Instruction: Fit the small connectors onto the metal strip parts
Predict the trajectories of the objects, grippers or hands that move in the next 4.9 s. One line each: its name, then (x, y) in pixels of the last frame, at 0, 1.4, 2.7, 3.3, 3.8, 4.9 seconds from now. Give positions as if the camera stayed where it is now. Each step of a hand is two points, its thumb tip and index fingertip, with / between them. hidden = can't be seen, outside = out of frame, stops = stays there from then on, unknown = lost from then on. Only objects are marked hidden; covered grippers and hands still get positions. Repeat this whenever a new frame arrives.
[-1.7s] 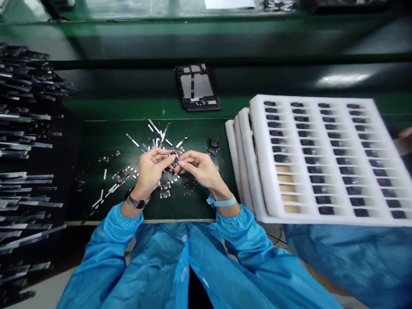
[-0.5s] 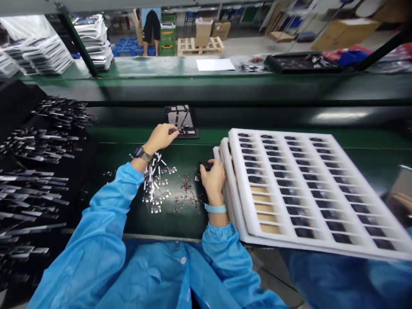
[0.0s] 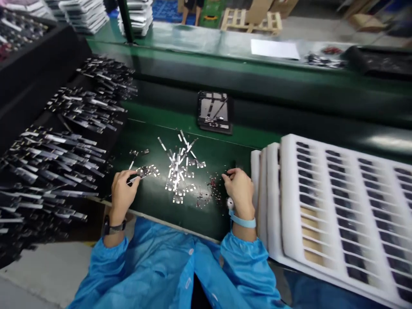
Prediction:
black and silver flex strip: (134, 179) (188, 169) (195, 183) (193, 188) (193, 190) (186, 186)
left hand: (139, 177)/(139, 174) (193, 160)/(192, 156) (198, 170)/(199, 163) (199, 172)/(200, 166) (201, 173)/(202, 168) (202, 178)/(198, 175)
right hand: (224, 175)/(228, 173) (213, 168)/(211, 170) (205, 171)/(204, 172) (203, 172)/(202, 175) (202, 174)/(201, 176) (197, 181)/(199, 185)

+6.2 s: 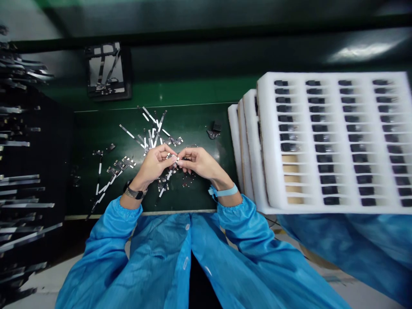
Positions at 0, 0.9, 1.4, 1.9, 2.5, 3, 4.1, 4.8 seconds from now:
black and silver flex strip: (169, 176) (155, 155) (162, 133) (179, 140) (178, 138) (176, 138) (173, 151) (100, 166)
left hand: (181, 159)/(175, 157) (149, 143)/(148, 135) (155, 144)/(150, 140) (174, 152)/(170, 148) (174, 152)/(169, 149) (176, 152)/(169, 151) (167, 154)/(164, 150) (90, 157)/(99, 149)
right hand: (173, 164)/(177, 164) (187, 158)/(190, 160) (192, 146)/(194, 147) (183, 154)/(184, 154) (178, 156)/(180, 160) (178, 156)/(180, 159) (176, 161)/(177, 159) (179, 157)/(181, 159)

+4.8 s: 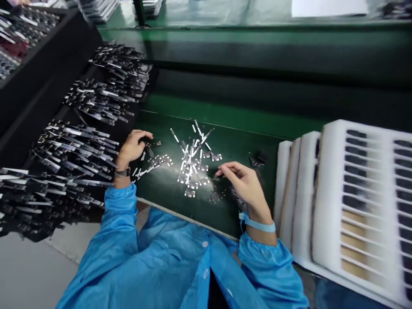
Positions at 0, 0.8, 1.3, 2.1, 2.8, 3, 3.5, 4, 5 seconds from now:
black and silver flex strip: hidden hidden hidden (162, 160) (165, 158) (161, 158) (163, 158) (179, 151) (170, 166)
left hand: (143, 142)/(152, 138) (135, 167)/(130, 162) (145, 169)/(146, 165) (168, 160)/(165, 155) (170, 157)/(170, 157) (166, 156)/(166, 157) (164, 152)/(163, 151) (182, 146)/(179, 139) (152, 162)/(148, 160)
right hand: (221, 167)/(219, 170) (218, 169)/(217, 172) (218, 171)/(220, 172) (245, 163)/(243, 162) (252, 156)/(255, 151) (251, 157)/(251, 155) (250, 156)/(248, 156) (236, 156)/(236, 159) (231, 161)/(231, 162)

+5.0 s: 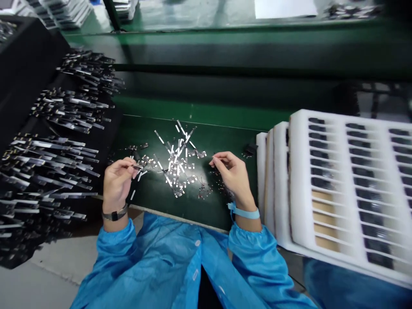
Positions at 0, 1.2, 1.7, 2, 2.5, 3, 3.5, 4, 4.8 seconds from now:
black and silver flex strip: (153, 170) (161, 190) (178, 170) (178, 154) (170, 139) (176, 184) (191, 185) (192, 185) (187, 185)
left hand: (134, 168)/(131, 167) (160, 167)/(155, 168) (177, 171)/(173, 169) (177, 161)/(169, 157) (162, 150)/(150, 140) (171, 163)/(169, 157) (190, 169)/(190, 166) stops
right hand: (212, 158)/(213, 159) (212, 158)/(213, 159) (211, 159)/(211, 163) (212, 160)/(212, 163) (215, 161)/(213, 164) (210, 166)/(207, 171) (199, 170)/(198, 173) (196, 169)/(195, 171) (194, 173)/(191, 176)

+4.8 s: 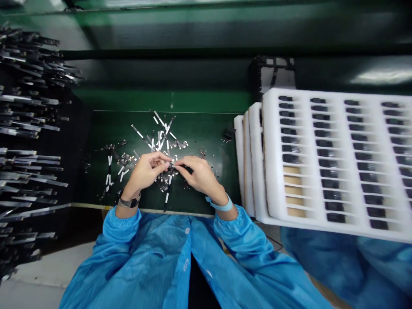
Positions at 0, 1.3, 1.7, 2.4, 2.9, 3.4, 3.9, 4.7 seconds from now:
black and silver flex strip: (170, 180) (170, 184) (170, 185) (162, 141) (165, 140) (163, 135) (168, 135) (173, 134)
left hand: (171, 165)/(171, 162) (175, 169)/(174, 167) (176, 171)/(174, 169) (146, 149)/(140, 143) (155, 147)/(148, 143) (156, 141)/(152, 138) (165, 141)/(161, 139) (166, 138)/(161, 137)
right hand: (175, 167)/(173, 170) (175, 171)/(176, 174) (175, 173)/(177, 175) (210, 155)/(213, 155) (207, 144)/(211, 147) (193, 152)/(194, 151) (189, 155)/(190, 151) (184, 155)/(187, 154)

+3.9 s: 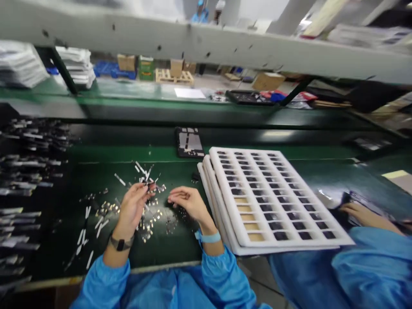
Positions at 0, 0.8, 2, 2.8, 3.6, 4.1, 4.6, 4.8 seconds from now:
black and silver flex strip: (151, 183) (155, 182) (170, 188) stops
left hand: (149, 188)/(145, 186) (150, 186)/(145, 185) (165, 193)/(159, 190) (165, 195)/(158, 194) stops
right hand: (169, 199)/(170, 196) (165, 200)/(167, 199) (163, 200)/(164, 202) (164, 200)/(167, 203) stops

